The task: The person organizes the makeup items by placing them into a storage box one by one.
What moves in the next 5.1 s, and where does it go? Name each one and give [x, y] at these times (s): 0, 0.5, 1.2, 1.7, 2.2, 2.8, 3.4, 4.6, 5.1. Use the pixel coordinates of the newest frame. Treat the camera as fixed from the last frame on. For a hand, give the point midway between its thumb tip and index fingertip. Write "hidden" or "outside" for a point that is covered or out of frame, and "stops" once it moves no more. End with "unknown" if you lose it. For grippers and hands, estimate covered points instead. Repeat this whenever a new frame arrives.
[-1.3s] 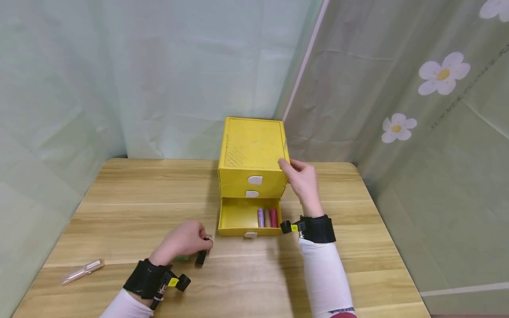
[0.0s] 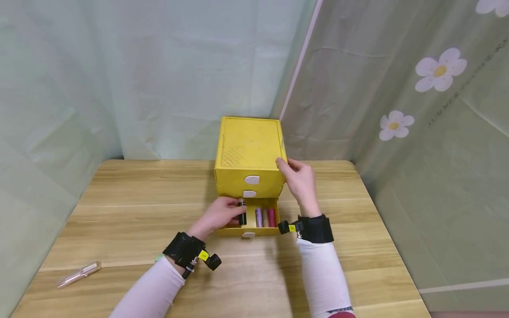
black lipstick tube: [243, 213] [249, 217] stops
green lip balm tube: [165, 259] [165, 259] [165, 259] [165, 259] [165, 259] [165, 259] [165, 259] [176, 255] [175, 250]
left hand: [235, 208] [243, 218] [246, 216] [247, 215] [246, 210] [240, 213] [202, 212] [170, 257] [167, 258]

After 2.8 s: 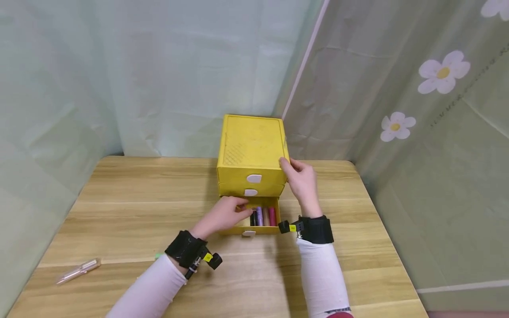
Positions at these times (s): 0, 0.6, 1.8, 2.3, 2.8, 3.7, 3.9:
green lip balm tube: [158, 256] [158, 256] [179, 255] [177, 250] [176, 249] [197, 230] [211, 225]
left hand: [241, 212] [204, 211] [171, 255] [168, 256] [168, 254] [190, 226] [203, 222]

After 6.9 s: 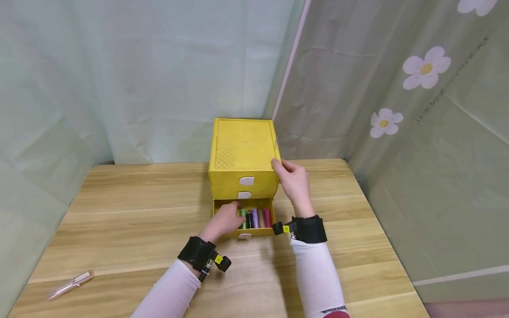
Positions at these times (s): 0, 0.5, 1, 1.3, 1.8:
left hand: [234, 213] [234, 212] [233, 215] [229, 216] [217, 211]

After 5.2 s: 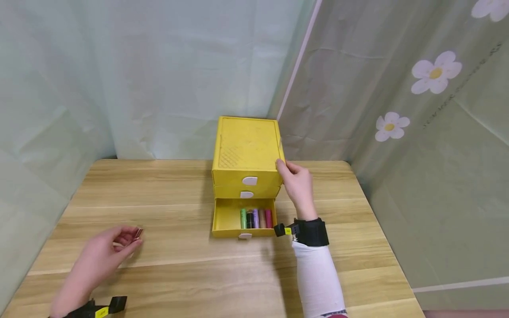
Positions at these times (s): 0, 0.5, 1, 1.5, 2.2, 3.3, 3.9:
clear and silver lip gloss tube: [133, 240] [203, 218] [223, 214] [228, 209] hidden [237, 218] [237, 218]
left hand: [131, 239] [196, 220] [217, 212] [222, 212] [230, 219] [223, 208] [236, 243]

